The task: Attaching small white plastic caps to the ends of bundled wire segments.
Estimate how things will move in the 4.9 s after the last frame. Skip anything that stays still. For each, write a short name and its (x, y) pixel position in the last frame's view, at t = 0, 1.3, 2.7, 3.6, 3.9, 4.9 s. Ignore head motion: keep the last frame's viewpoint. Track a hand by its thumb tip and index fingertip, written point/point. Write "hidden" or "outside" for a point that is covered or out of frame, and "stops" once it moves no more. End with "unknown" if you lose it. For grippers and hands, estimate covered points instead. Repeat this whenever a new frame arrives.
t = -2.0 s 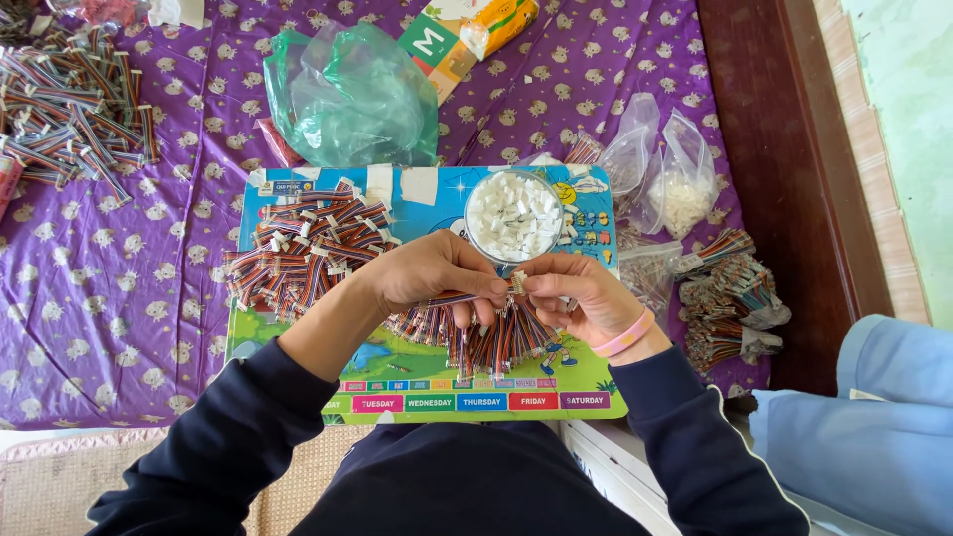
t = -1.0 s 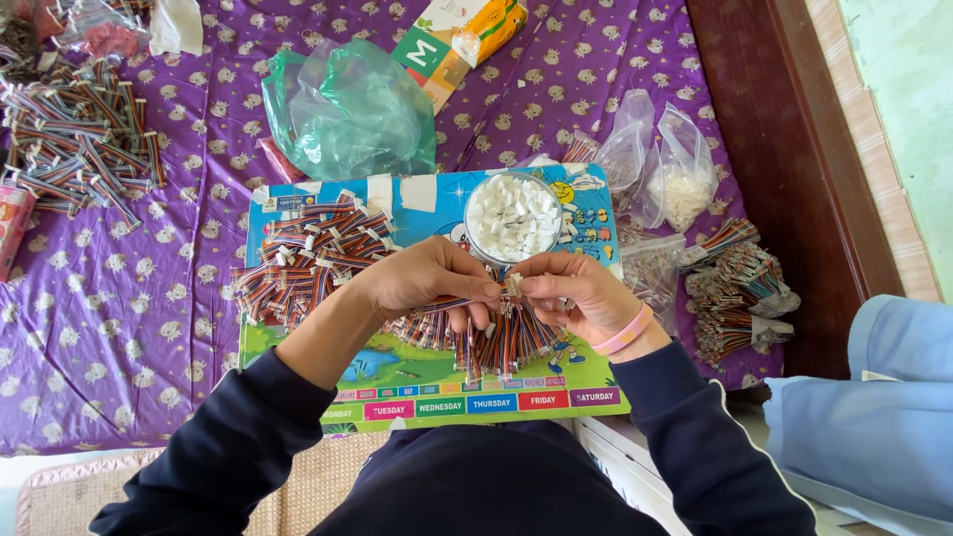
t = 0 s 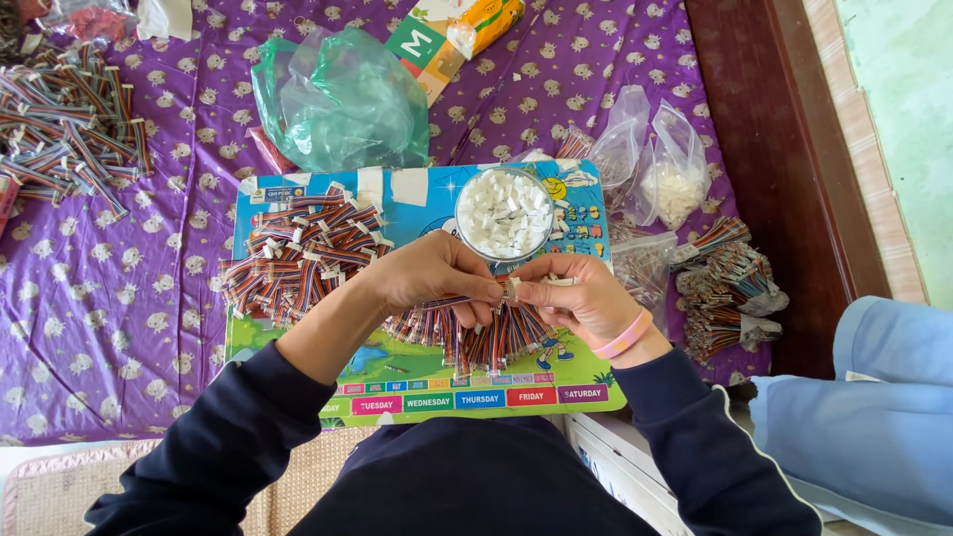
multicolored wire segment: hidden hidden (548, 291) (501, 253) (481, 286) (473, 312)
small white plastic cap: (512, 287) (492, 280) hidden hidden hidden hidden
handful of white plastic caps: (560, 281) (538, 287) hidden hidden hidden (545, 303)
left hand: (499, 297)/(503, 299) (473, 281)/(485, 293) (500, 303)/(503, 307) (511, 269)/(520, 280) (491, 253)/(507, 261) (503, 291)/(508, 299)
right hand: (519, 290)/(512, 279) (498, 285)/(499, 279) (557, 303)/(559, 315) (495, 295)/(510, 318) (502, 299)/(493, 313) (543, 272)/(511, 266)

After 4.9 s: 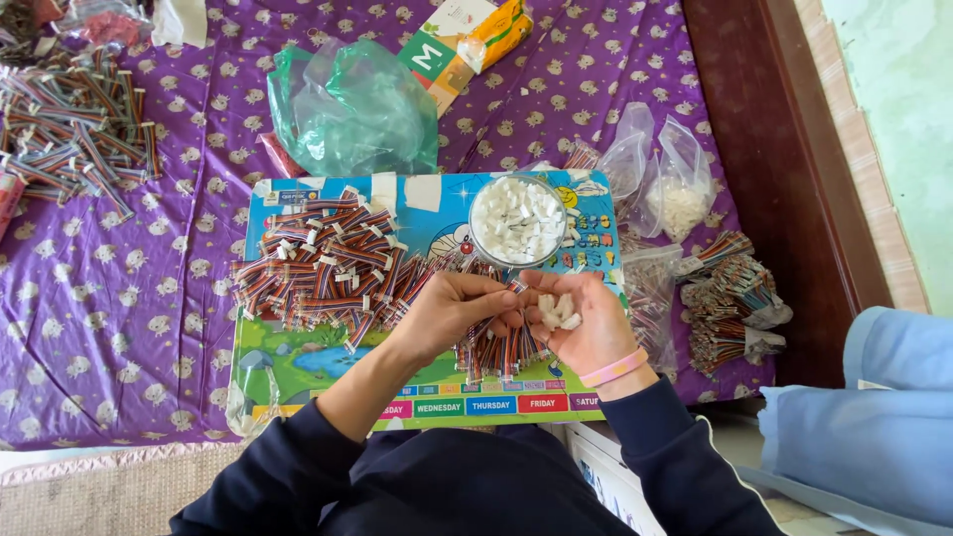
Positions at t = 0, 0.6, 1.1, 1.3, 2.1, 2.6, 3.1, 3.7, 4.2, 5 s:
multicolored wire segment: (488, 319) (475, 325) (476, 343) (482, 349) (466, 341) (458, 339) (469, 335) (469, 320) (473, 311) (475, 304)
small white plastic cap: hidden (518, 301) (526, 319) (525, 332) (520, 323) (511, 322) (520, 316) (523, 306) (526, 298) (528, 294)
handful of white plastic caps: (558, 311) (554, 336) (566, 310) hidden hidden hidden hidden hidden hidden hidden
left hand: (518, 298)/(523, 306) (511, 307)/(517, 316) (518, 331)/(524, 338) (519, 342)/(525, 351) (506, 339)/(510, 347) (494, 336)/(496, 345) (507, 335)/(507, 342) (509, 318)/(510, 325) (512, 310)/(513, 317) (513, 301)/(517, 306)
right hand: (557, 280)/(524, 274) (525, 317)/(517, 297) (533, 323)/(522, 297) (519, 322)/(506, 303) (534, 328)/(520, 317) (520, 326)/(506, 313) (531, 319)/(519, 308) (534, 311)/(522, 298) (538, 303)/(525, 289) (537, 298)/(526, 284)

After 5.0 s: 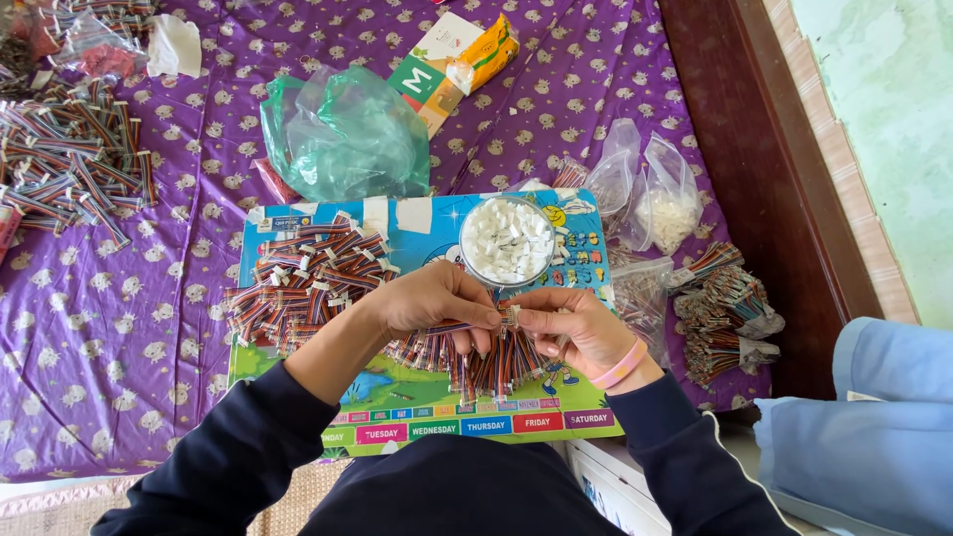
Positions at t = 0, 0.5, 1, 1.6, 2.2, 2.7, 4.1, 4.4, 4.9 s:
multicolored wire segment: (462, 326) (475, 324) (488, 327) (471, 327) (480, 322) (478, 322) hidden hidden hidden
multicolored wire segment: hidden hidden hidden hidden hidden hidden (543, 306) (517, 314) (494, 306)
small white plastic cap: (514, 314) (511, 315) (510, 315) (505, 317) (498, 313) (495, 314) hidden hidden hidden
left hand: (498, 323)/(502, 327) (495, 326)/(498, 330) (501, 327)/(503, 333) (485, 300)/(486, 319) (481, 318)/(488, 337) (480, 318)/(486, 336) (480, 317)/(480, 323) (512, 311)/(526, 311) (518, 322)/(521, 336)
right hand: (522, 318)/(512, 304) (518, 319)/(511, 311) (513, 322)/(512, 314) (509, 323)/(503, 315) (502, 320)/(499, 312) (495, 319)/(494, 311) (554, 317)/(554, 328) (530, 335)/(529, 344) (499, 338)/(495, 349)

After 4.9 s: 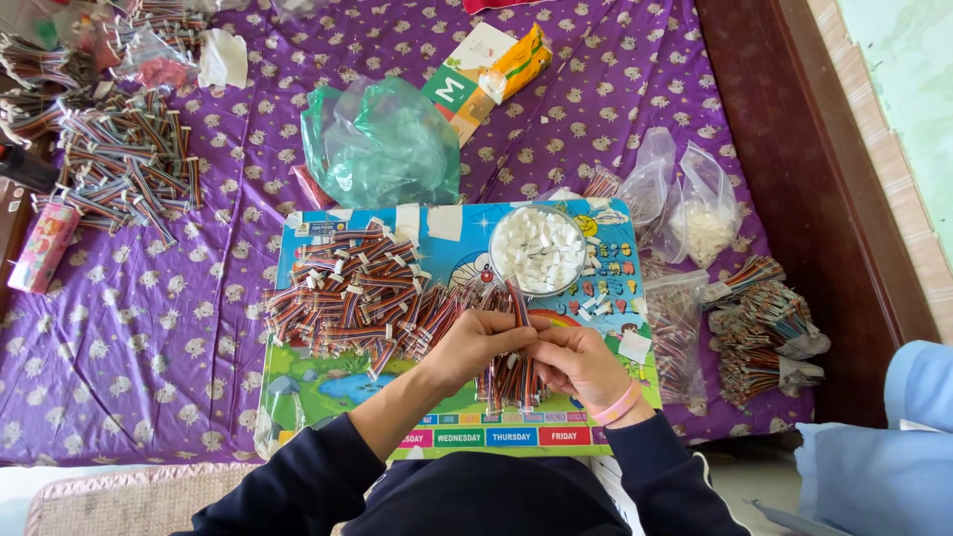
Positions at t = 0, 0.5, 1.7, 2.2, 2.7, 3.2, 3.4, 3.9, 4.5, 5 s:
multicolored wire segment: (521, 313) (506, 331) (488, 350) (495, 363) (474, 357) (475, 359) (476, 359) (472, 352) (492, 287) (483, 294)
small white plastic cap: hidden hidden (524, 324) (539, 344) (527, 343) (532, 341) (535, 339) (526, 334) (546, 267) (541, 274)
left hand: (546, 330)/(548, 344) (520, 297)/(537, 304) (514, 332)/(527, 334) (527, 361)/(536, 365) (510, 356)/(515, 359) (515, 358)/(521, 359) (519, 358)/(525, 359) (509, 351)/(516, 351) (530, 283)/(536, 285) (520, 288)/(527, 289)
right hand: (525, 345)/(521, 356) (547, 317)/(534, 326) (524, 341)/(514, 331) (537, 351)/(527, 341) (538, 345)/(523, 332) (543, 345)/(527, 328) (547, 344)/(531, 327) (537, 339)/(520, 327) (558, 269)/(543, 255) (554, 276)/(536, 262)

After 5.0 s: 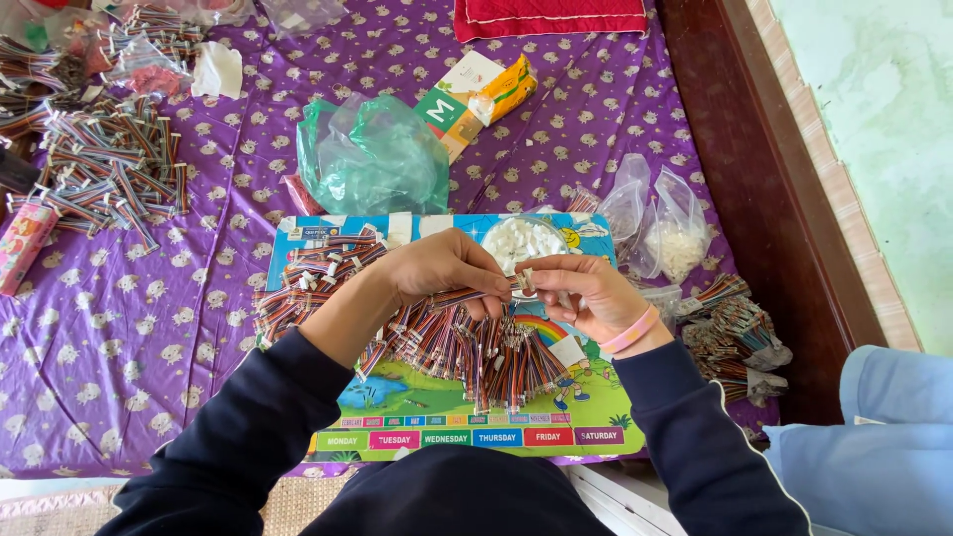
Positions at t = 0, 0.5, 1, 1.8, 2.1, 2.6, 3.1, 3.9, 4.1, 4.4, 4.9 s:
multicolored wire segment: (471, 295) (470, 298) (467, 296) (489, 301) (491, 304) (479, 302) (488, 304) (398, 284) hidden hidden hidden
multicolored wire segment: hidden hidden hidden hidden hidden hidden hidden hidden (553, 363) (568, 330) (524, 289)
small white plastic cap: (526, 277) (523, 282) (520, 285) (512, 288) (508, 296) (510, 293) (506, 295) hidden hidden hidden hidden
left hand: (506, 288)/(512, 290) (507, 291)/(512, 295) (503, 294)/(508, 297) (502, 296)/(503, 308) (498, 297)/(499, 313) (496, 282)/(501, 299) (489, 294)/(497, 307) (400, 292)/(398, 303) (409, 287)/(409, 269) (499, 326)/(495, 334) (540, 305)/(547, 315)
right hand: (538, 279)/(521, 266) (533, 284)/(519, 269) (529, 289)/(517, 272) (518, 292)/(515, 282) (508, 301)/(507, 291) (512, 298)/(508, 288) (508, 300)/(506, 290) (563, 323)/(563, 334) (556, 375)/(567, 379) (572, 342)/(579, 349) (535, 323)/(522, 334)

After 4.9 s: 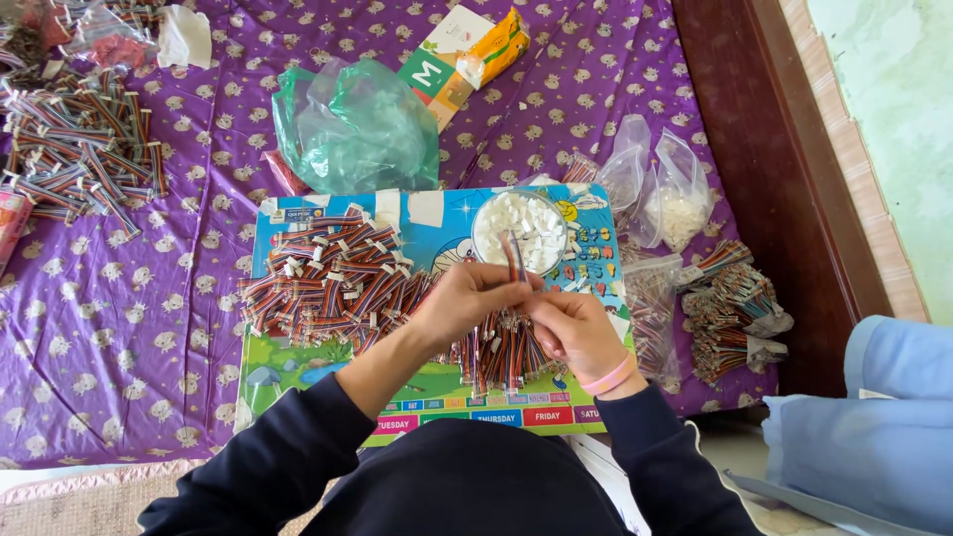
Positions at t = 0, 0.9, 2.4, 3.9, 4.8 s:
multicolored wire segment: (517, 268) (483, 312) (471, 320) (452, 314) (479, 313)
small white plastic cap: hidden (506, 266) (517, 303) (509, 304) (502, 303)
left hand: (533, 287)/(541, 296) (513, 279)/(519, 293) (504, 317)/(509, 321) (490, 311)/(497, 313) (489, 313)/(493, 321)
right hand: (529, 302)/(516, 314) (514, 256)/(508, 265) (517, 304)/(504, 289) (514, 307)/(507, 296) (503, 314)/(502, 303)

